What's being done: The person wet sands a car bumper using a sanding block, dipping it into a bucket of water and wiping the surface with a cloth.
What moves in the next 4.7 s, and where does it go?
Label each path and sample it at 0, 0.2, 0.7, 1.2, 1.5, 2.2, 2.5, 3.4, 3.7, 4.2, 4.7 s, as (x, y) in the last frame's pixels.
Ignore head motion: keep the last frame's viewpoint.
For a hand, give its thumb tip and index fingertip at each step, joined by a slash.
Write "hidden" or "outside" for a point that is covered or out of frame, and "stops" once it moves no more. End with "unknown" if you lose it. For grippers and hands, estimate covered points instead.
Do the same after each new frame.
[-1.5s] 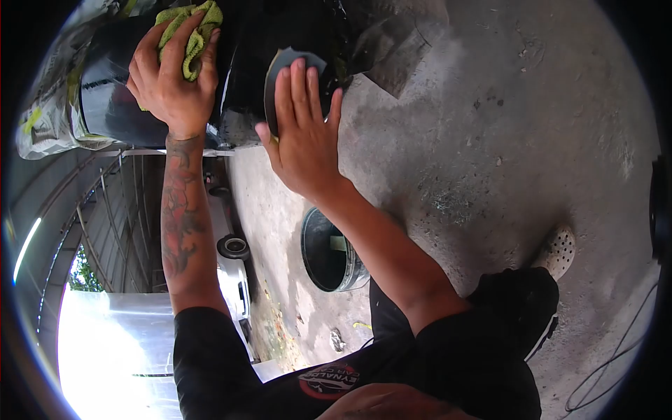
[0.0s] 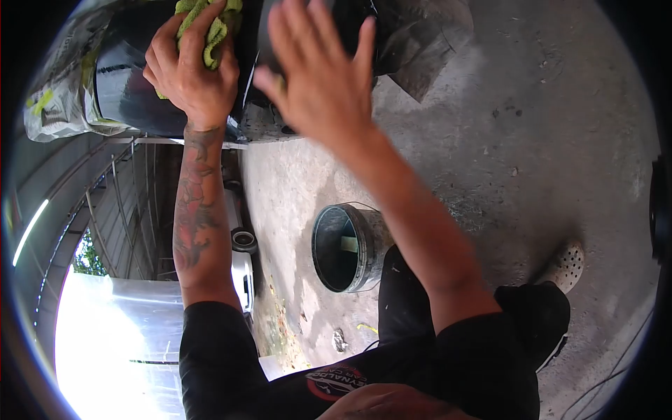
green cloth: (208, 29) (208, 29) (181, 36) (188, 36) (192, 34) (197, 30) (195, 31) (198, 29) (198, 31) (197, 34) (196, 28)
gray and yellow sanding block: (292, 40) outside (271, 87) (282, 54) (279, 70) (324, 31) (313, 2) (326, 51) (311, 48) (291, 42) (335, 89)
left hand: (222, 28)/(220, 3) (221, 29)/(218, 4) (206, 29)/(186, 15) (212, 27)/(195, 13) (216, 26)/(199, 10) (220, 29)/(204, 11) (220, 27)/(202, 10) (220, 26)/(202, 9) (220, 26)/(202, 9) (221, 27)/(203, 11) (218, 21)/(201, 8)
right hand: (260, 75)/(273, 14) outside (276, 117)/(258, 72) (267, 93)/(264, 35) (254, 110)/(264, 47) (278, 64)/(314, 5) (268, 39)/outside (273, 94)/(315, 31) (266, 94)/(304, 27) (255, 90)/(289, 19) (289, 119)/(330, 70)

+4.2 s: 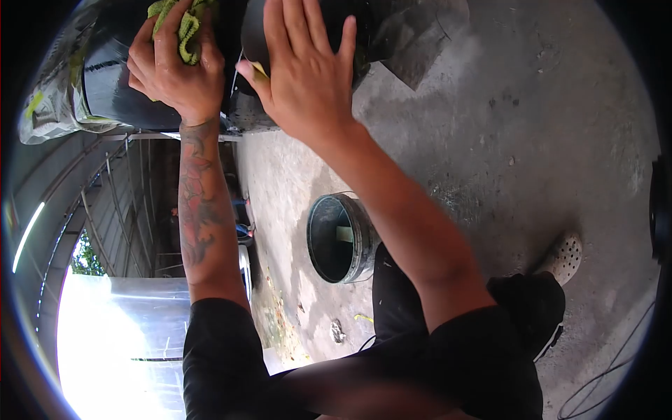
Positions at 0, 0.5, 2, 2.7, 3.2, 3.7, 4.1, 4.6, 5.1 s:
gray and yellow sanding block: (278, 29) (325, 75) (287, 25) (259, 76) outside outside (323, 44) (278, 18) (296, 4)
left hand: (207, 17)/(189, 2) (205, 12)/outside (211, 19)/(196, 11) (204, 20)/(193, 6) (207, 21)/(194, 7) (211, 18)/(198, 5) (215, 17)/(200, 9) (221, 21)/(203, 18) (215, 20)/(199, 9)
right hand: (242, 79)/(276, 6) (278, 108)/(320, 56) (245, 62)/outside (245, 117)/(247, 54) outside (259, 18)/outside (275, 80)/(318, 21) (238, 58)/outside (245, 37)/outside

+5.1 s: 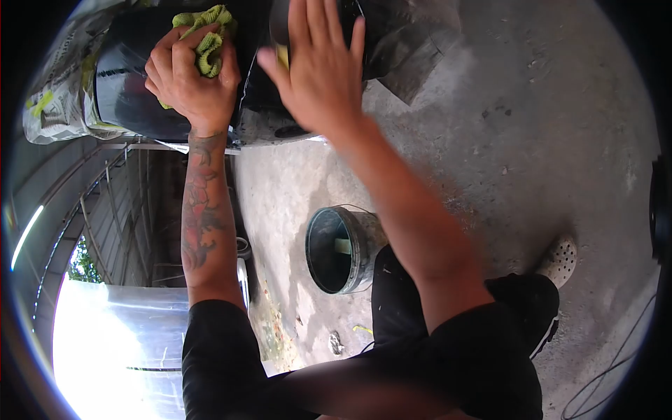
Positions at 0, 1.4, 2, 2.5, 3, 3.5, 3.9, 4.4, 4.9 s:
green cloth: (205, 41) (205, 46) (204, 58) (380, 182) (432, 187) (421, 95) (200, 90) (203, 125) (197, 71)
gray and yellow sanding block: (302, 27) (307, 49) (290, 103) (410, 118) (371, 152) (351, 237) (357, 236) (286, 171) (255, 141)
left hand: (227, 38)/(212, 27) (226, 36)/(213, 28) (224, 37)/(207, 26) (388, 178)/(382, 170) (361, 170)/(382, 165) (348, 242)/(346, 235) (357, 242)/(357, 236) (296, 169)/(291, 168) (246, 118)/(243, 155)
right hand: (255, 57)/outside (263, 92)/(303, 30) (262, 144)/(275, 88) (417, 122)/(428, 111) (455, 161)/(418, 154) (388, 79)/(409, 40) (227, 105)/(180, 88) (210, 129)/(193, 132) (220, 78)/(190, 92)

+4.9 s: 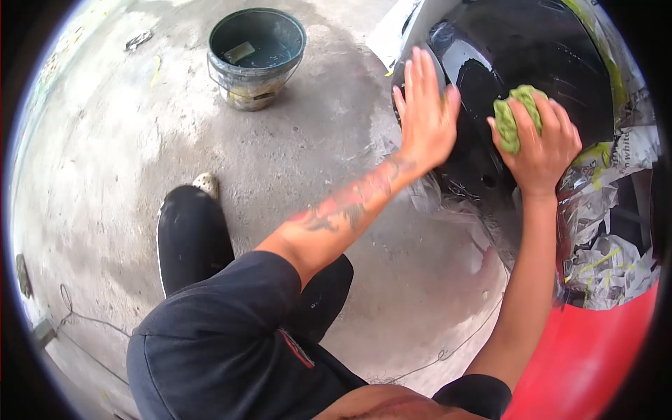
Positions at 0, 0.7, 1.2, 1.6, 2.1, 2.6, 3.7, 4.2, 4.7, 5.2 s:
gray and yellow sanding block: (429, 80) (414, 47) (419, 50) (400, 63) (393, 65) (392, 83) (399, 112) (419, 147) (417, 142) (397, 97)
left hand: (454, 92)/(422, 54) (439, 63)/(418, 32) (440, 64)/(421, 32) (413, 67)/(399, 47) (403, 68)/(393, 55) (408, 90)/(389, 70) (423, 135)/(398, 103) (442, 176)/(422, 137) (438, 168)/(417, 130) (418, 111)/(394, 84)
right hand: (499, 117)/(512, 99) (490, 111)/(510, 90) (490, 120)/(509, 97) (489, 117)/(510, 95) (492, 115)/(511, 93) (493, 115)/(511, 95) (493, 119)/(513, 96) (490, 119)/(511, 92) stops

